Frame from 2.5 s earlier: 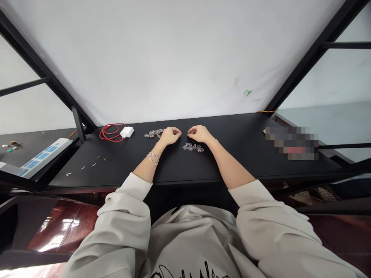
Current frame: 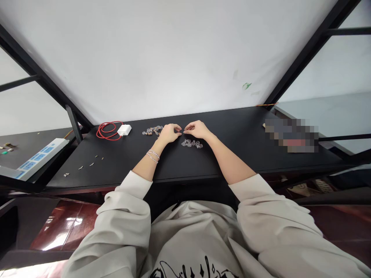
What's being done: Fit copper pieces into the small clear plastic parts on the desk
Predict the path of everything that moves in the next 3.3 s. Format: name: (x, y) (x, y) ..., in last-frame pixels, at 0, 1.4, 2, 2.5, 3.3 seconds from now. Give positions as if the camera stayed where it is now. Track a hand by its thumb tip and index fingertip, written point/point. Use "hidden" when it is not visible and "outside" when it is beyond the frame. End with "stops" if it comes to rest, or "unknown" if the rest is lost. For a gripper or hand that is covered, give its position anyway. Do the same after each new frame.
right hand: (184, 133)/(184, 131) (185, 133)/(184, 132) (184, 133)/(183, 131) (181, 130)/(184, 132) (182, 124)/(185, 130)

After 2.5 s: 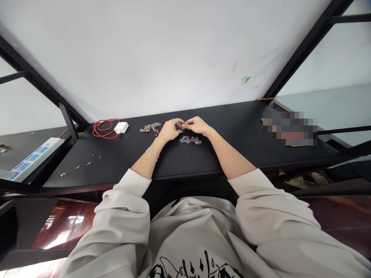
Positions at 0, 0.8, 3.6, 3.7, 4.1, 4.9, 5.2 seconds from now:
small clear plastic part: hidden hidden hidden hidden (195, 138) (185, 122) (184, 122)
left hand: (181, 132)/(184, 124) (183, 130)/(183, 123) (178, 132)/(176, 128) (177, 132)/(176, 128) (176, 130)/(175, 128) (185, 123)/(185, 122) (183, 122)/(186, 122)

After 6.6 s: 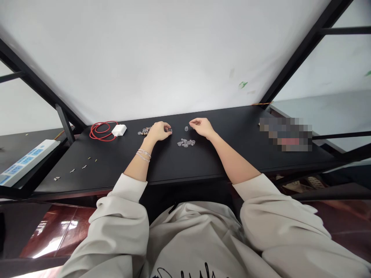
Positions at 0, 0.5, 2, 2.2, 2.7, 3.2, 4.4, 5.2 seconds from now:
small clear plastic part: (187, 129) (186, 129) (183, 129) (182, 130) (179, 131) (178, 130) (173, 124) (177, 130)
left hand: (170, 132)/(170, 129) (168, 130)/(171, 127) (152, 128)/(152, 125) (161, 129)/(162, 125) (177, 132)/(178, 130) (176, 133)/(177, 134) (174, 124)/(174, 125) (179, 132)/(178, 129)
right hand: (190, 125)/(189, 125) (187, 132)/(185, 129) (184, 131)/(185, 128) (183, 132)/(184, 128) (178, 135)/(180, 130) (178, 132)/(178, 128) (178, 135)/(178, 130) (177, 131)/(177, 130)

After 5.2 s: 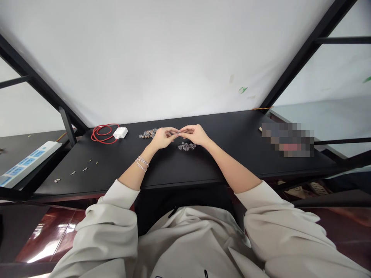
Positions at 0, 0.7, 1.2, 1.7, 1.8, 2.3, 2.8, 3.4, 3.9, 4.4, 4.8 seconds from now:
left hand: (180, 136)/(179, 132) (181, 139)/(181, 138) (166, 129)/(166, 131) (141, 136)/(144, 133) (141, 136)/(144, 133) (146, 135)/(147, 133) (147, 133)/(148, 130) (148, 134)/(152, 133) (145, 134)/(148, 130) unknown

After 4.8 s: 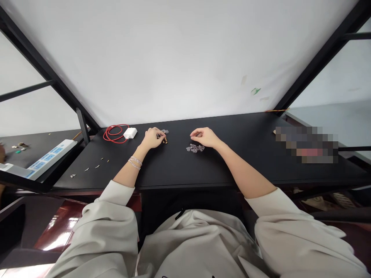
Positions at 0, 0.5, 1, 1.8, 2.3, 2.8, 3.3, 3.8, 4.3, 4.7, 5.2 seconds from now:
left hand: (163, 136)/(165, 137) (163, 137)/(166, 137) (164, 135)/(165, 136) (192, 136)/(191, 135) (191, 139)/(189, 138) (191, 140)/(188, 137) (191, 142)/(188, 138) (191, 143)/(190, 134) stops
right hand: (192, 138)/(191, 138) (192, 138)/(191, 138) (192, 138)/(191, 138) (190, 136)/(190, 133) (190, 139)/(190, 135) (189, 141)/(190, 135) (189, 141)/(189, 136) (190, 137)/(188, 131) stops

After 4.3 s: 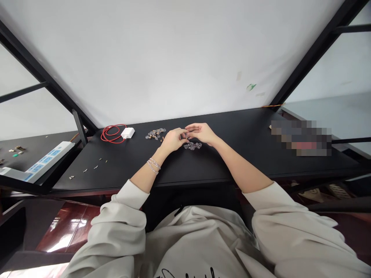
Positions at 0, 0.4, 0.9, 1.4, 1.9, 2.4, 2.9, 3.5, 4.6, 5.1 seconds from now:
left hand: (188, 141)/(189, 134) (188, 141)/(188, 136) (187, 139)/(189, 135) (186, 139)/(189, 135) (186, 138)/(189, 135) (186, 136)/(190, 128) (188, 134)/(186, 132) (186, 130)/(185, 130) (161, 132)/(160, 131) (161, 137)/(163, 136)
right hand: (186, 136)/(185, 130) (185, 136)/(185, 130) (184, 136)/(185, 130) (185, 136)/(185, 130) (186, 136)/(185, 130) (185, 130)/(187, 131) (184, 126)/(191, 134) (185, 124)/(190, 133) (187, 135)/(190, 135) (196, 147)/(193, 140)

